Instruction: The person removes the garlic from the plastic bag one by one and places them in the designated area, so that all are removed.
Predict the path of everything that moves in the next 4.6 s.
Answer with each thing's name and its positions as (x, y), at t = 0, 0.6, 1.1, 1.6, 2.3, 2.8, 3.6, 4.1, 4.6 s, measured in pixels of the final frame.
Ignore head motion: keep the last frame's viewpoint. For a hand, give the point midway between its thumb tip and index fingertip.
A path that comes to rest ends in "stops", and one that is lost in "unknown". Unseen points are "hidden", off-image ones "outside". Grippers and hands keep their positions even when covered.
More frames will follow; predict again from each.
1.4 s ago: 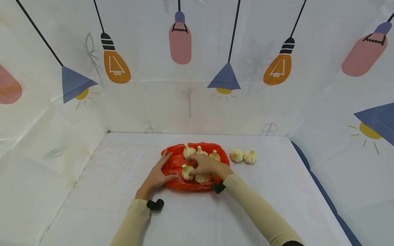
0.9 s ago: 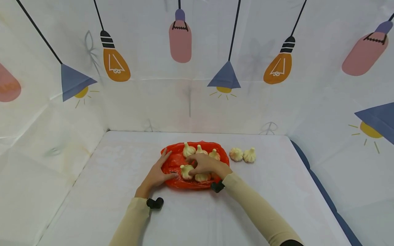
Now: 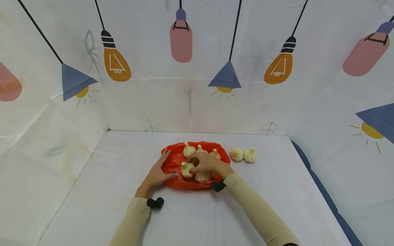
white garlic bulb: (188, 170) (191, 164) (196, 159) (206, 154) (222, 147) (234, 149) (256, 150) (262, 151) (264, 154)
right hand: (187, 170) (192, 165) (199, 159) (209, 154) (227, 147) (240, 150) (262, 151) (269, 153) (271, 156)

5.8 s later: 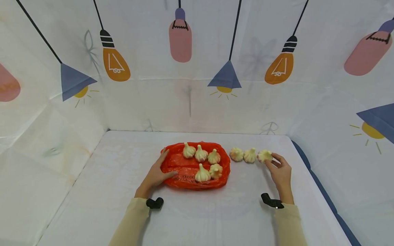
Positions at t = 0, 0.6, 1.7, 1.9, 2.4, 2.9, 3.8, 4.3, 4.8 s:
right hand: (272, 158) (272, 158) (270, 156) (271, 156) (271, 154) (261, 148) (226, 148) (210, 151) (199, 148)

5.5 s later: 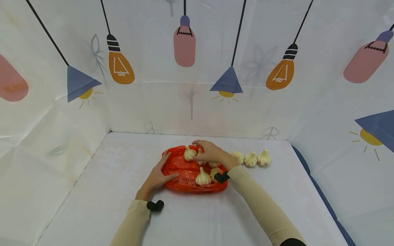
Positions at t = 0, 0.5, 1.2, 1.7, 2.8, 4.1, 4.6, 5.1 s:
white garlic bulb: (190, 154) (190, 154) (190, 154) (189, 154) (188, 152) (196, 145) (203, 145) (213, 144)
right hand: (191, 152) (189, 152) (189, 153) (188, 154) (188, 152) (199, 146) (206, 147) (217, 147)

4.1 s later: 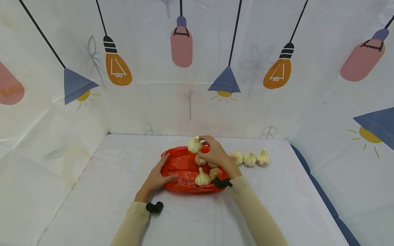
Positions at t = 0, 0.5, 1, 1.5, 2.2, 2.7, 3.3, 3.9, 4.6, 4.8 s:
white garlic bulb: (195, 146) (201, 145) (212, 145) (230, 142) (254, 147) (266, 152) (276, 156) (278, 158) stops
right hand: (197, 146) (204, 148) (216, 147) (234, 144) (260, 149) (273, 155) (283, 159) stops

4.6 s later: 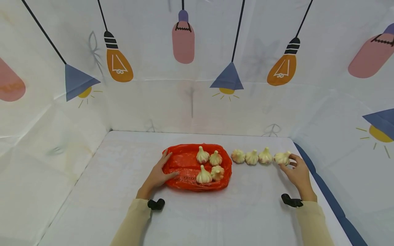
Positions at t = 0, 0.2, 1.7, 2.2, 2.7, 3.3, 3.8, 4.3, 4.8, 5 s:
right hand: (289, 161) (288, 160) (285, 159) (287, 157) (282, 148) (258, 145) (241, 146) (225, 145) (207, 148) (204, 150)

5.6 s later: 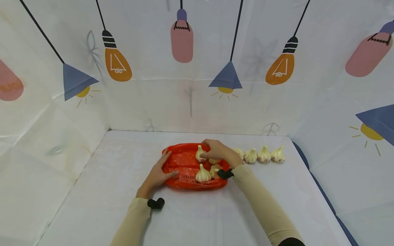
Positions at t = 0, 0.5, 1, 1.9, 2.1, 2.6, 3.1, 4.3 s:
white garlic bulb: (201, 155) (201, 155) (200, 156) (198, 158) (198, 156) (198, 152) (200, 148) (226, 153)
right hand: (200, 151) (200, 152) (199, 155) (198, 158) (197, 157) (199, 152) (202, 149) (231, 155)

